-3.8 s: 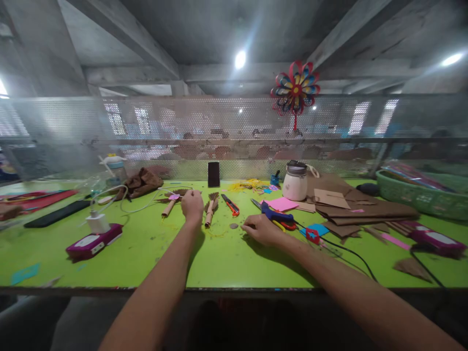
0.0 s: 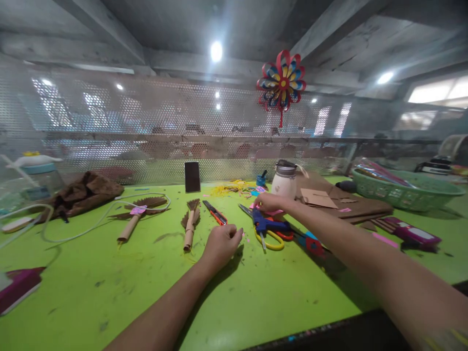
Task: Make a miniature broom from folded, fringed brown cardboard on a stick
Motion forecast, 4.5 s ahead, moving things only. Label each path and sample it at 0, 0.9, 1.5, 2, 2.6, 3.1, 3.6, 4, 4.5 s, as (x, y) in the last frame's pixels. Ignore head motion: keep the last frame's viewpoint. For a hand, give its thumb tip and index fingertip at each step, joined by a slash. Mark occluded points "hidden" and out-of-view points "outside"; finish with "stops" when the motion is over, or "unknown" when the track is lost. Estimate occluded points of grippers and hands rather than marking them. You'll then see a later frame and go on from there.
small pink paper square: hidden (261, 188) (241, 201) (233, 221) (245, 232) (246, 228) (249, 226) (248, 225) (252, 245)
left hand: (242, 231)/(231, 244) (243, 232)/(231, 245) (237, 214)/(240, 219) (233, 220)/(237, 219) (248, 229)/(250, 231) (249, 241)/(245, 210) (249, 238)/(247, 216) (250, 238)/(247, 220) (255, 260)/(248, 242)
right hand: (261, 210)/(256, 210) (268, 189)/(268, 193) (249, 203)/(250, 206) (249, 206)/(251, 215) (249, 225)/(256, 232) (251, 222)/(257, 229) (253, 220)/(260, 227) (259, 208)/(262, 219) (288, 183)/(287, 194)

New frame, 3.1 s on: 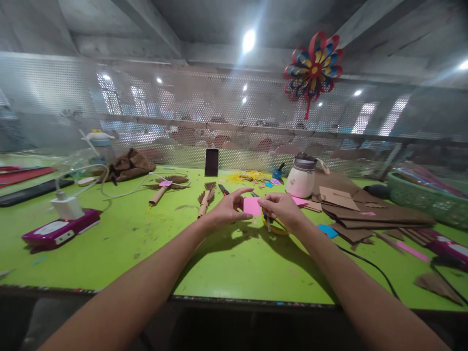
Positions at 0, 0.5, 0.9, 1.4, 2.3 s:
small pink paper square: (252, 207) (254, 205) (254, 205) (255, 224) (253, 229)
left hand: (253, 217)/(254, 191) (253, 216)/(254, 197) (255, 216)/(254, 201) (256, 235)/(252, 221) (256, 241)/(250, 232)
right hand: (257, 201)/(262, 209) (259, 200)/(265, 208) (266, 190)/(268, 201) (300, 171)/(297, 181) (280, 204)/(280, 205)

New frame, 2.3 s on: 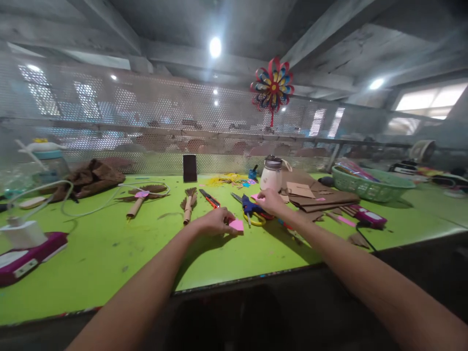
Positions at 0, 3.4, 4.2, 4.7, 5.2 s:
small pink paper square: (236, 225) (239, 229) (239, 239) (245, 241) (247, 238)
small blue paint jar: (252, 175) hidden (248, 220) stops
black marker with blue-painted tip: (255, 169) hidden (245, 210) (246, 201) (255, 205)
left hand: (240, 234)/(234, 229) (242, 238)/(238, 230) (242, 250)/(236, 238) (249, 253)/(245, 236) (250, 249)/(246, 235)

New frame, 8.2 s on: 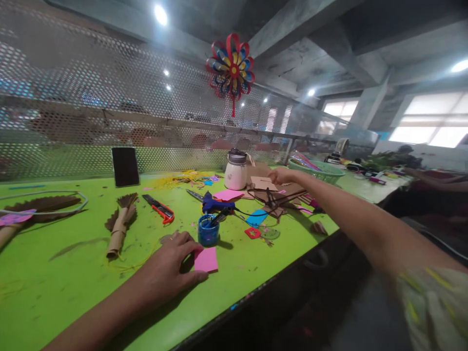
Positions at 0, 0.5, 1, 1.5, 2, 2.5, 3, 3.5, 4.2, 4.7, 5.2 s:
black marker with blue-painted tip: (215, 218) (215, 218) (215, 218) (216, 212) (225, 207) (219, 216) (224, 207) (226, 202) (230, 199) (226, 222) (226, 225)
black glue gun power cord: (278, 198) (269, 202) (274, 202) stops
left hand: (208, 272)/(204, 254) (209, 275)/(205, 256) (210, 283)/(205, 260) (210, 284)/(203, 261) (212, 276)/(206, 258) (212, 276)/(207, 257) (214, 280)/(209, 258) (212, 272)/(206, 253) (210, 270)/(203, 256) (210, 274)/(200, 259) (211, 277)/(199, 260)
right hand: (271, 182)/(267, 178) (278, 219)/(277, 224) (235, 215)/(241, 220) (206, 216)/(209, 215) (217, 204)/(222, 209) (213, 218)/(214, 221) (221, 203)/(226, 210) (220, 201)/(226, 210) (224, 194)/(229, 200) (209, 222)/(216, 226) (209, 229)/(216, 230)

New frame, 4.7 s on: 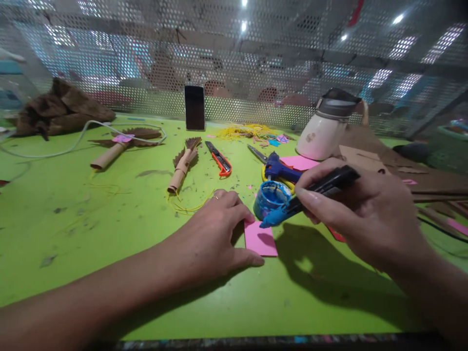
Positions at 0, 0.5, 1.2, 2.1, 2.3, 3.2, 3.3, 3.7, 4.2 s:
black marker with blue-painted tip: (309, 197) (305, 201) (300, 203) (299, 206) (299, 206) (294, 210) (294, 210) (290, 215) (290, 216)
left hand: (266, 262)/(253, 230) (267, 266)/(252, 230) (267, 269)/(250, 231) (256, 255)/(246, 240) (256, 254)/(247, 238) (263, 256)/(248, 241) (264, 255)/(248, 240) stops
right hand: (294, 191)/(304, 203) (287, 202)/(300, 210) (291, 202)/(298, 211) (291, 207)/(295, 214) (291, 208)/(293, 214) (284, 210)/(290, 218) (284, 212)/(289, 220) (282, 218)/(284, 225) (280, 218)/(284, 225)

